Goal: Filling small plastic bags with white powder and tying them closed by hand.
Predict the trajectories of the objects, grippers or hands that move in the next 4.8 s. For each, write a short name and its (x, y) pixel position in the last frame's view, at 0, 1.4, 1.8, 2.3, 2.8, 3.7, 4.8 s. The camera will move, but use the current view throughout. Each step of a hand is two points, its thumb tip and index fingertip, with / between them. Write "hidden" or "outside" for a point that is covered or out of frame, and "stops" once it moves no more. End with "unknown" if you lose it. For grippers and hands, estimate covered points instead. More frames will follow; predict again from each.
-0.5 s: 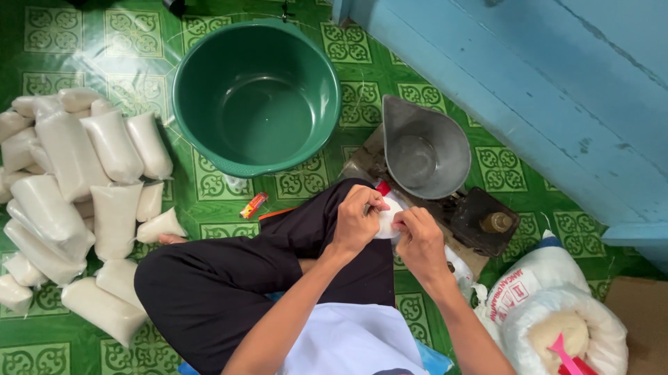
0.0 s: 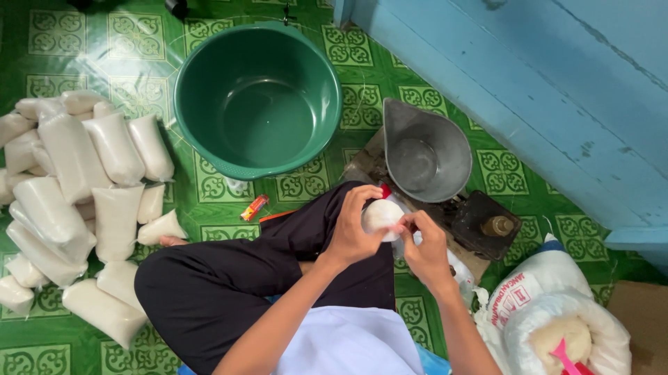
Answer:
long plastic bag of white powder: (384, 219) (449, 128) (406, 129) (364, 137) (308, 252) (272, 265) (127, 220)
left hand: (395, 227)/(380, 200) (397, 276)/(324, 184) (361, 249)/(307, 170) (346, 240)/(303, 160) (269, 271)/(316, 229) (259, 332)/(239, 260) (161, 279)/(132, 279)
right hand: (396, 223)/(401, 228) (472, 191)/(417, 103) (389, 192)/(390, 118) (318, 212)/(350, 140) (318, 261)/(289, 277) (306, 295)/(288, 274) (117, 213)/(140, 222)

